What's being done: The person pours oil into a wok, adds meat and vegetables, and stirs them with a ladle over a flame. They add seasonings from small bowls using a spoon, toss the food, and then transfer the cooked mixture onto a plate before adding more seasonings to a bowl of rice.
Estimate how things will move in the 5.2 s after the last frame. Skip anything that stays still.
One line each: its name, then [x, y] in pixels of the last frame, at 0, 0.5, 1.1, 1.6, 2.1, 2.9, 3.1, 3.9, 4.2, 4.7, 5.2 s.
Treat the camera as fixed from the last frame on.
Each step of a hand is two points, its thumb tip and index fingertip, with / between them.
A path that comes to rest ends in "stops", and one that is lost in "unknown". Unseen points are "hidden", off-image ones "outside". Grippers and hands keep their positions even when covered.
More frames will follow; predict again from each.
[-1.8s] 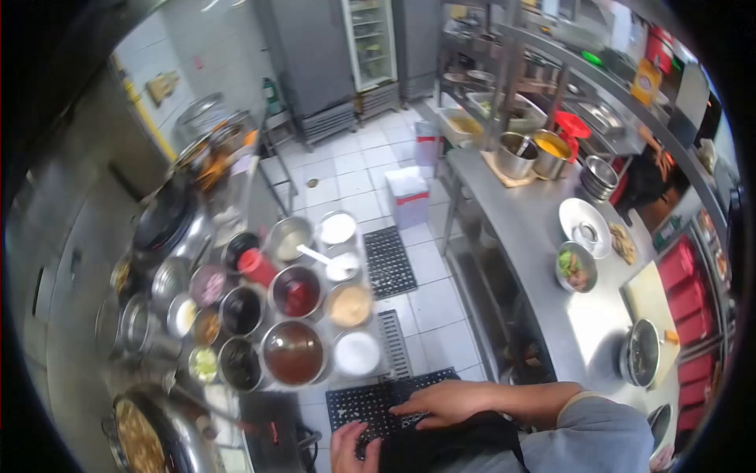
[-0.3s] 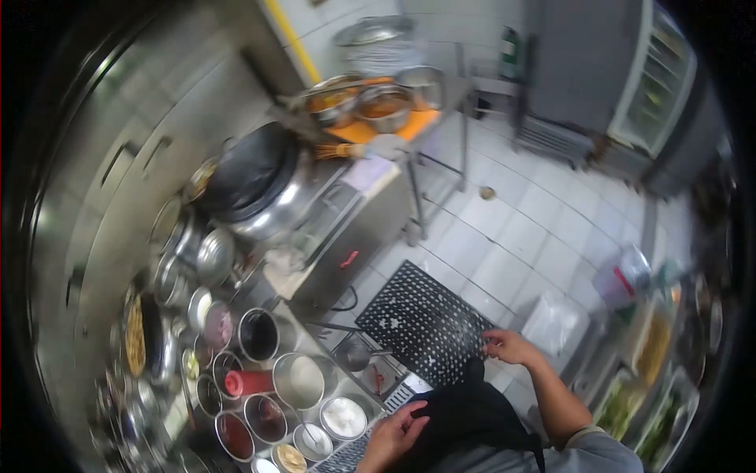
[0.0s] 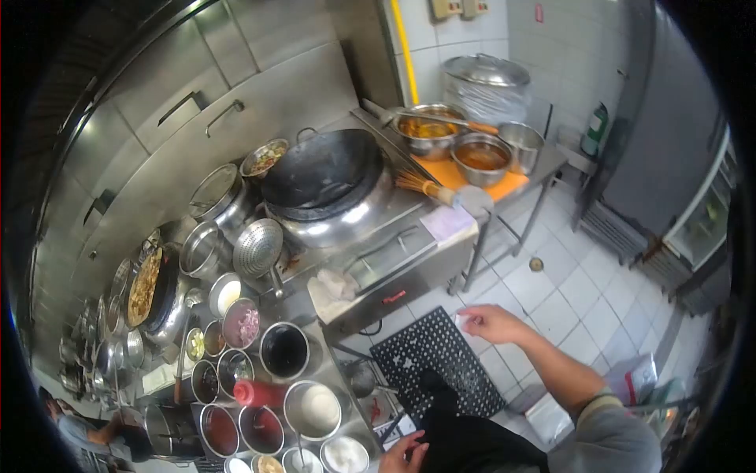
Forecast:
steel ladle with wooden handle: [428, 116] [428, 118] [450, 111] [446, 116] [365, 156] [373, 279] [258, 389] [308, 403] [274, 348] [419, 149] [550, 138]
small steel ingredient bowl: outside outside outside outside outside outside outside outside [208, 387] [297, 172] [291, 161]
meat and green vegetables: outside outside outside outside outside outside outside outside [216, 389] [297, 182] [326, 181]
left hand: [423, 446]/[418, 434] [405, 333]/[397, 327] [424, 319]/[418, 318] [415, 331]/[404, 329] [418, 368]/[411, 377] outside outside outside [216, 415]/[219, 419] [283, 195]/[279, 195] [277, 179]/[269, 177]
right hand: [464, 325]/[460, 309] [452, 139]/[447, 128] [472, 123]/[466, 110] [472, 123]/[466, 120] [398, 154]/[385, 148] [270, 335]/[278, 345] [294, 431]/[274, 414] [338, 423]/[320, 408] [333, 360]/[306, 349] [463, 163]/[451, 152] [559, 157]/[560, 150]

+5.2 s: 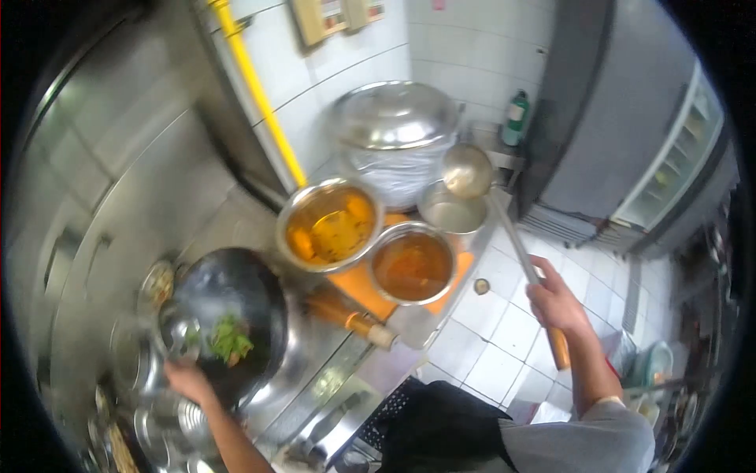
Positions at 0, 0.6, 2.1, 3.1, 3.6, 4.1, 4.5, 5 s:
steel ladle with wooden handle: [509, 232] [500, 235] [259, 308] [232, 374] [270, 312] outside outside outside
small steel ingredient bowl: [181, 331] [194, 351] [169, 343] outside outside hidden hidden hidden
left hand: [178, 358]/[169, 357] [194, 375]/[198, 379] [182, 377]/[177, 377] outside outside outside unknown
right hand: [531, 285]/[527, 258] [524, 259]/[517, 251] [324, 314]/[292, 298] [320, 371]/[269, 362] [305, 322]/[287, 305] outside outside outside

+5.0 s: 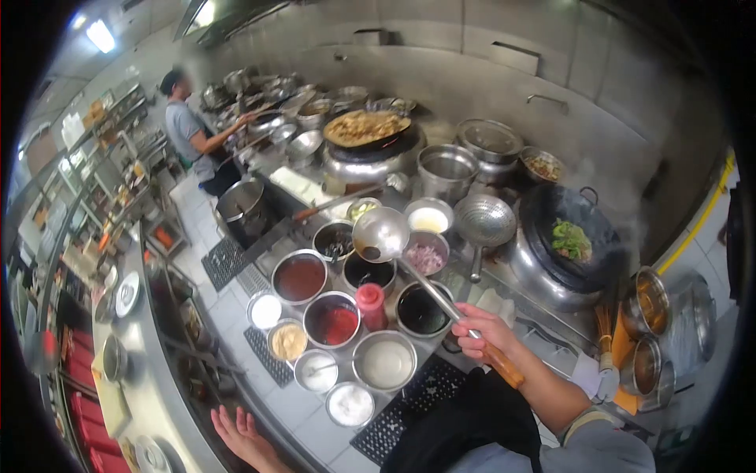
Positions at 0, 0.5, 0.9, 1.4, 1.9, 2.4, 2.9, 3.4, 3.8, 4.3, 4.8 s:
steel ladle with wooden handle: [428, 287] [585, 231] [628, 237] [516, 251] [406, 256] [385, 259] [464, 227] [607, 253] [597, 261] [517, 261] [430, 317]
small metal spoon: [323, 368] hidden hidden hidden hidden hidden hidden hidden hidden [284, 343] [285, 345]
left hand: [221, 414]/[213, 407] [318, 282]/[317, 283] [321, 254]/[313, 251] [329, 266]/[328, 271] [333, 267]/[339, 275] [326, 278]/[333, 286] [328, 316]/[318, 318] [316, 366]/[316, 360] [314, 362]/[310, 362] [271, 344]/[270, 345] [269, 347]/[270, 350]
right hand: [462, 320]/[451, 302] [597, 287]/[594, 264] [629, 283]/[630, 266] [562, 298]/[548, 280] [443, 297]/[433, 277] [410, 285]/[402, 268] [505, 270]/[491, 254] [609, 283]/[615, 263] [608, 297]/[608, 277] [553, 325]/[550, 294] [485, 376]/[475, 342]

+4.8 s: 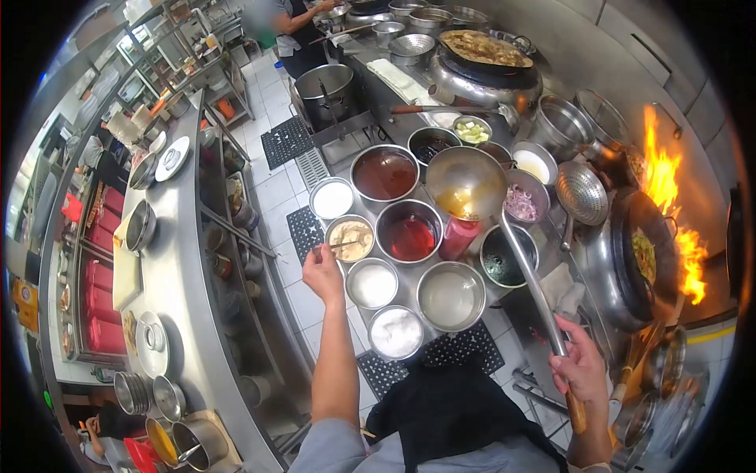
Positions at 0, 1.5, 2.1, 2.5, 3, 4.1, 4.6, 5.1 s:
steel ladle with wooden handle: [526, 270] [511, 340] [522, 344] [522, 342] [646, 264] [661, 299] [673, 320] [666, 305]
red squeeze bottle: [458, 236] [458, 236] [458, 236] [458, 236] [458, 236] [645, 236] [647, 224] [648, 241]
small metal spoon: [346, 244] [393, 337] [396, 337] [370, 336] hidden hidden hidden hidden
left hand: [325, 240]/[324, 244] [370, 343]/[368, 341] [375, 342]/[373, 342] [337, 346]/[340, 345] [447, 267]/[411, 240] [647, 247]/[649, 221] [659, 244]/[657, 237] [658, 242]/[653, 220]
right hand: [554, 357]/[555, 316] [559, 385]/[544, 357] [565, 387]/[551, 360] [566, 388]/[552, 360] [651, 350]/[647, 317] [650, 336]/[650, 325] [658, 361]/[660, 346] [652, 355]/[655, 338]

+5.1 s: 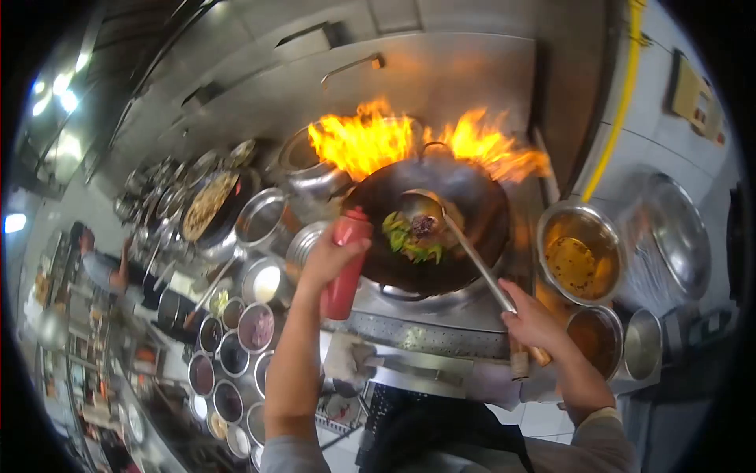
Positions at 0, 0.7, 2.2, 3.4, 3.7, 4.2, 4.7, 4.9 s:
steel ladle with wooden handle: [470, 254] [322, 385] [456, 261] [396, 250] [318, 278] [264, 299] [256, 297] [253, 296]
red squeeze bottle: [345, 263] [227, 384] [238, 392] stops
left hand: [364, 243]/[350, 224] [232, 370]/[210, 375] [412, 314]/[402, 296] [244, 315]/[243, 314] [254, 311]/[252, 312] [230, 295]/[228, 294] [234, 304]/[231, 299] [226, 304]/[226, 298]
right hand: [500, 320]/[498, 292] [384, 430]/[372, 405] [490, 307]/[486, 276] [435, 330]/[446, 294] [353, 345]/[363, 311] [294, 335]/[294, 315] [280, 326]/[282, 310] [275, 325]/[277, 311]

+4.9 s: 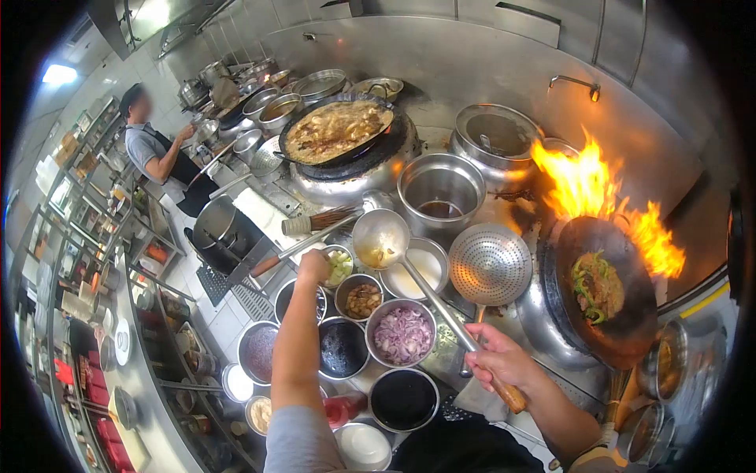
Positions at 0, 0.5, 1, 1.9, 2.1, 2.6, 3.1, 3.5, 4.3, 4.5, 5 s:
steel ladle with wooden handle: [435, 299] [425, 302] [426, 303] [611, 317] [627, 335] [643, 344] [668, 318] [622, 158] [644, 288] [642, 295] [471, 316]
black wok: [604, 290] [604, 290] [604, 290] [604, 290] [604, 290] [603, 294] [606, 314] [600, 291] stops
grey-white cloth: [478, 401] [478, 401] [478, 401] [478, 401] [478, 401] [478, 401] [478, 401] [483, 398] [492, 393] [499, 388] [485, 388]
meat and green vegetables: [597, 287] [597, 287] [597, 287] [597, 287] [597, 287] [597, 287] [606, 301] [596, 288] stops
handful of scallion pieces: hidden [375, 256] [379, 257] [597, 244] [617, 291] hidden hidden hidden hidden hidden hidden
left hand: [329, 266]/[328, 257] [333, 268]/[334, 260] [330, 251]/[327, 245] [359, 305]/[356, 294] [408, 289]/[400, 286] [609, 374]/[613, 361] [613, 391]/[617, 386] [567, 379]/[570, 365] [495, 385]/[493, 377] [499, 377]/[499, 371] [495, 385]/[484, 370]
right hand: [471, 355]/[464, 331] [461, 346]/[453, 324] [458, 345]/[452, 322] [611, 397]/[618, 365] [625, 395]/[636, 367] [646, 401]/[652, 375] [663, 372]/[669, 346] [622, 170]/[621, 177] [651, 326]/[646, 315] [646, 356]/[652, 328] [500, 370]/[495, 341]

